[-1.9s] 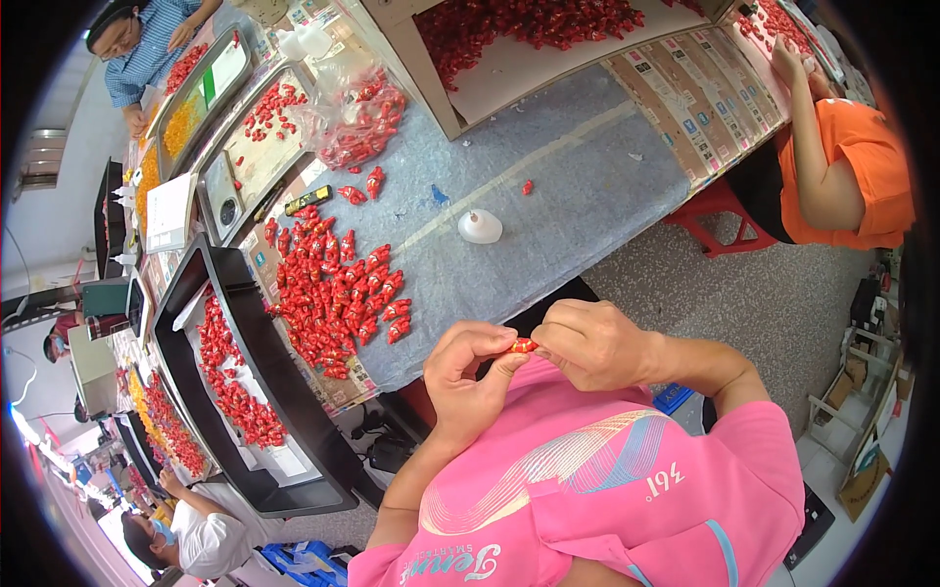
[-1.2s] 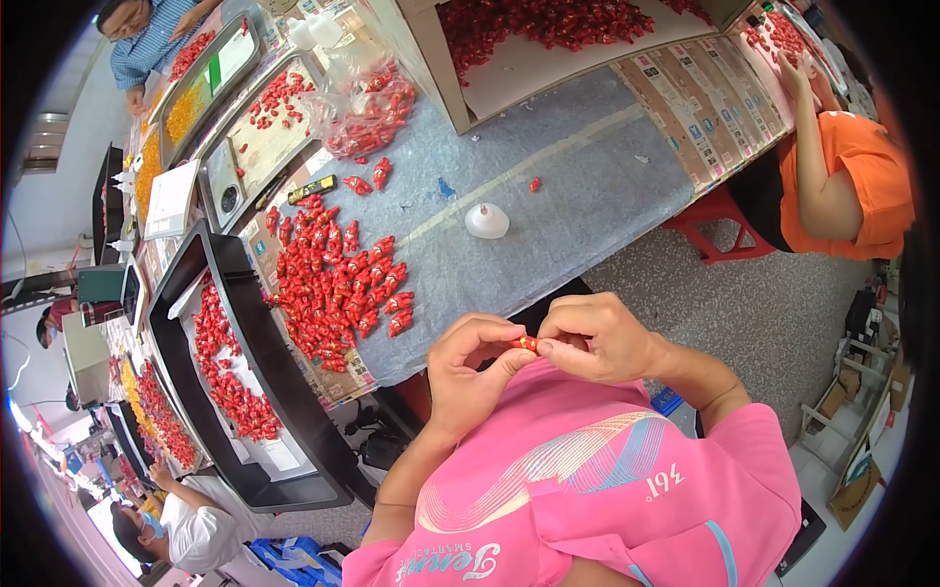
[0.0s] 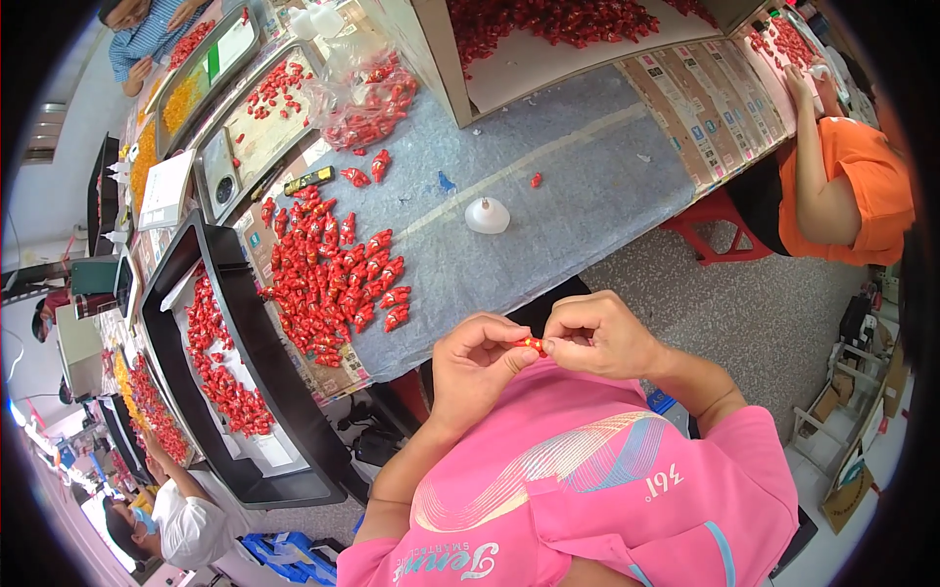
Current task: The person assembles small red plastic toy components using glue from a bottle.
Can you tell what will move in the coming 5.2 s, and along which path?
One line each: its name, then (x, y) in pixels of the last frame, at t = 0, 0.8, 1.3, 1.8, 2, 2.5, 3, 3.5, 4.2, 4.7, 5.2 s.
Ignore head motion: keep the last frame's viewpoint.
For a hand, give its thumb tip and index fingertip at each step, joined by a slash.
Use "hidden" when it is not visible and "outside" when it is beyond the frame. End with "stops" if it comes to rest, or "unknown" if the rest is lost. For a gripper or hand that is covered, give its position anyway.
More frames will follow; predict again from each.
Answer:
small red plastic toy figure: (533, 346) (529, 347) (530, 355) (523, 344) (522, 341) (524, 339) (501, 325) (392, 244) stops
left hand: (533, 354)/(525, 334) (516, 343)/(518, 331) (526, 352)/(523, 343) (525, 343)/(521, 336) (525, 337)/(520, 330) (527, 349)/(514, 334) (504, 339)/(495, 326) (395, 290)/(393, 284) (444, 317)/(444, 314) (443, 317)/(444, 315) (475, 328)/(474, 329)
right hand: (548, 350)/(557, 347) (549, 349)/(549, 350) (549, 359)/(554, 359) (545, 347)/(545, 346) (545, 344)/(545, 342) (549, 345)/(541, 336) (532, 333)/(528, 314) (545, 309)/(542, 296) (488, 32)/(469, 6) (470, 15)/(445, 0) (578, 201)/(572, 178)

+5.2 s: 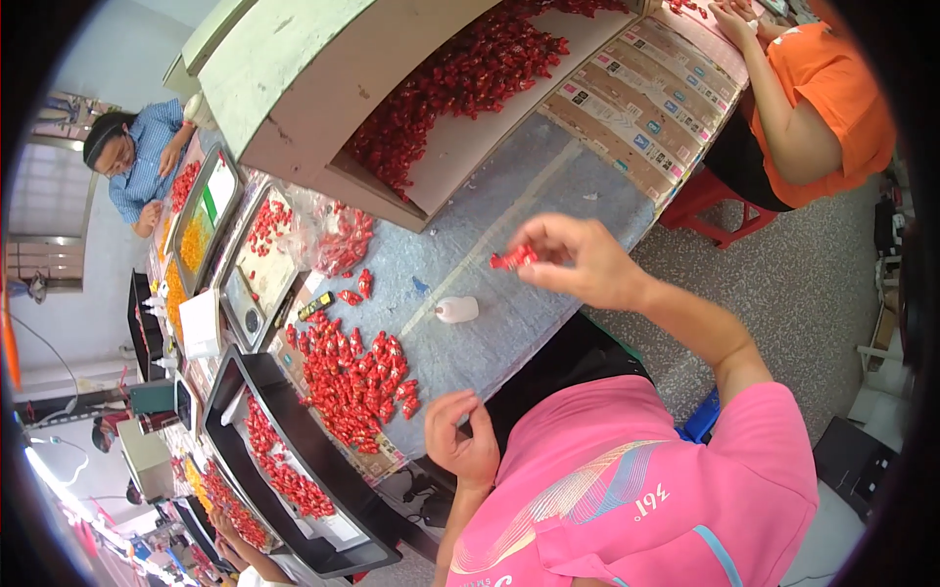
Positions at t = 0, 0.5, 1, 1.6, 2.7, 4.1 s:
small red plastic toy figure: (515, 258) (531, 375) (523, 391) (515, 397) (519, 414) (515, 417)
left hand: (477, 401)/(473, 402) (514, 384)/(511, 371) (520, 406)/(507, 397) (511, 410)/(498, 401) stops
right hand: (527, 273)/(518, 251) (539, 389)/(525, 368) (544, 391)/(534, 382) (535, 400)/(527, 387) (523, 415)/(536, 410) (520, 421)/(531, 414)

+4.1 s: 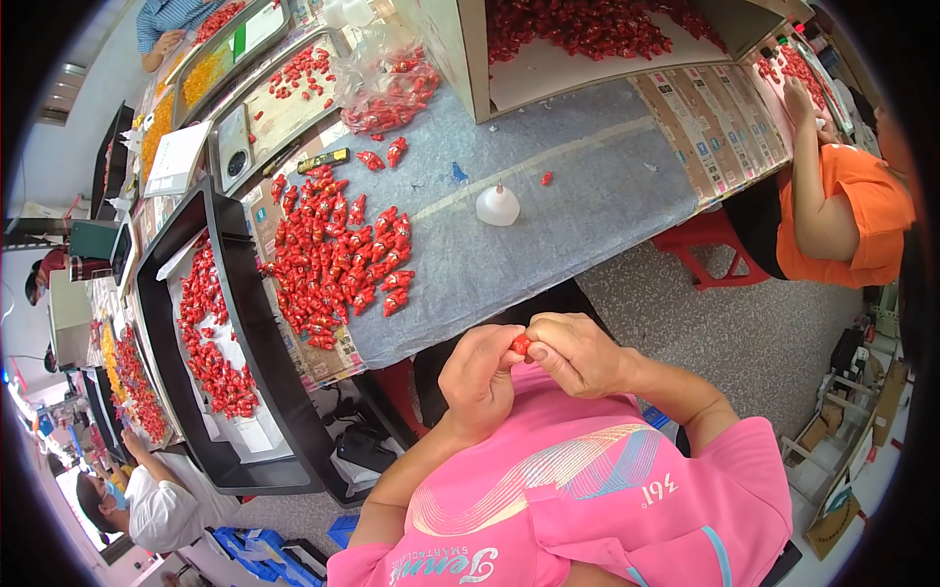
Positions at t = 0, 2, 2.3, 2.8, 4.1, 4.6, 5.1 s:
small red plastic toy figure: (521, 345) (516, 352) (506, 345) (495, 351) (470, 326) stops
white plastic glue bottle: (498, 205) (498, 205) (498, 205) (498, 205) (499, 206) (559, 281) (558, 280)
left hand: (519, 343)/(516, 328) (522, 354)/(520, 322) (517, 350)/(514, 321) (495, 357)/(512, 341) (489, 334)/(472, 311) stops
right hand: (529, 351)/(537, 348) (525, 366)/(526, 355) (517, 358)/(517, 350) (506, 359)/(516, 352) (492, 228)/(496, 182) (551, 307)/(549, 251) (546, 312)/(556, 259)

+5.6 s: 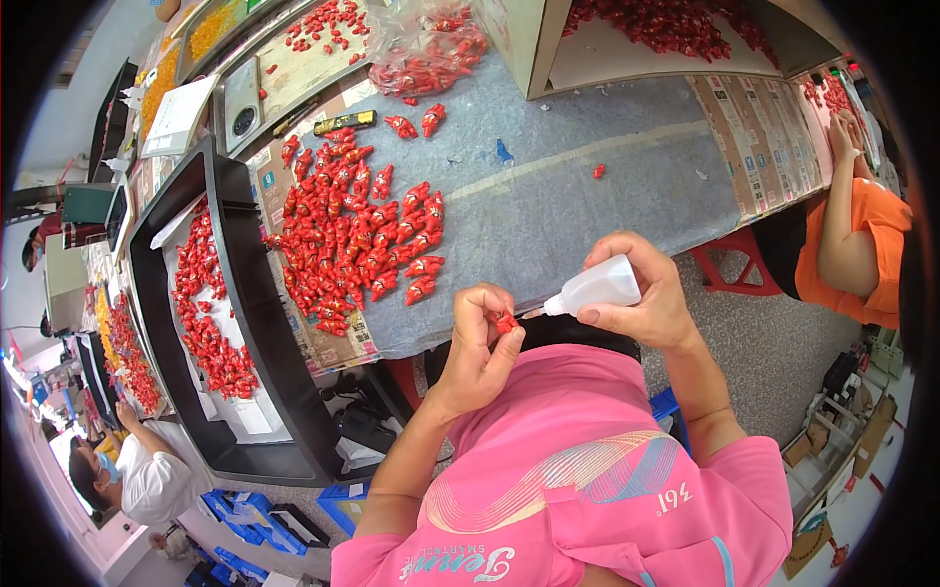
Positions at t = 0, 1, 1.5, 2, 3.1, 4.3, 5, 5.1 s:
small red plastic toy figure: (507, 323) (509, 323) (508, 321) (507, 327) (522, 329) (535, 339) (551, 345) (554, 348)
white plastic glue bottle: (599, 289) (598, 293) (611, 287) (566, 198) (546, 186) stops
left hand: (522, 332)/(502, 305) (522, 331)/(508, 309) (521, 330)/(505, 307) (518, 334)/(502, 312) (513, 334)/(521, 314) (535, 336)/(535, 331) (550, 343)/(551, 340) (553, 347)/(552, 341)
right hand: (580, 317)/(590, 264) (578, 320)/(590, 269) (588, 313)/(602, 262) (551, 219)/(559, 180) (549, 331)/(547, 330) (556, 341)/(570, 342) (569, 347)/(580, 348) (572, 351)/(582, 349)

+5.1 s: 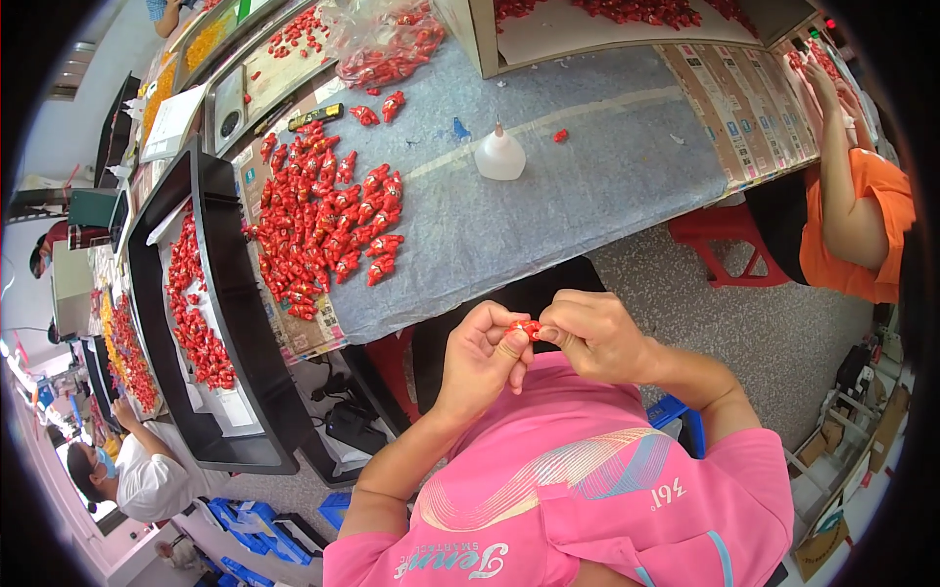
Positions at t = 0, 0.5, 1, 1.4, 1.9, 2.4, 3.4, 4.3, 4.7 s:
left hand: (525, 329)/(525, 324) (528, 347)/(523, 336) (530, 349)/(525, 339) (533, 342)/(529, 332) (533, 343)/(529, 333) (530, 338)/(527, 330) (523, 339)/(521, 331) stops
right hand: (544, 332)/(555, 330) (549, 355)/(555, 345) (560, 353)/(551, 342) (556, 345)/(553, 335) (553, 349)/(555, 342) (548, 346)/(552, 335) stops

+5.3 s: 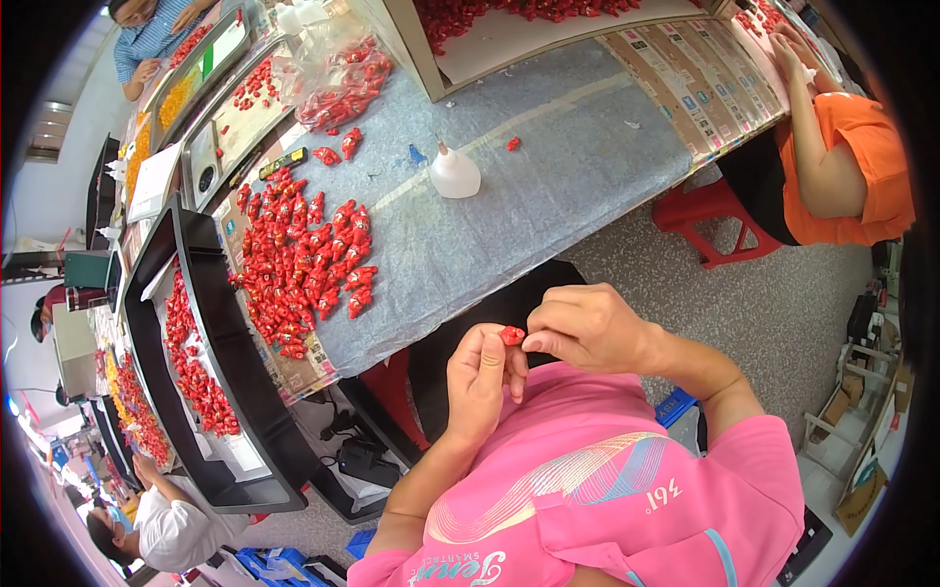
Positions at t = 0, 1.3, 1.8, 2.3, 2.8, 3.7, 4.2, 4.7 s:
small red plastic toy figure: (511, 336) (526, 333) (525, 335) (543, 352) (557, 376) (563, 388) (562, 389) (552, 385)
left hand: (492, 331)/(517, 339) (517, 339)/(521, 336) (519, 340)/(525, 328) (535, 353)/(544, 344) (554, 375)/(559, 370) (561, 384)/(564, 383) (561, 386)/(564, 384) (551, 394)/(558, 379)
right hand: (532, 342)/(544, 329) (547, 323)/(540, 315) (543, 322)/(538, 318) (558, 344)/(558, 339) (569, 376)/(573, 377) (569, 392)/(574, 392) (570, 394)/(574, 393) (571, 392)/(574, 385)

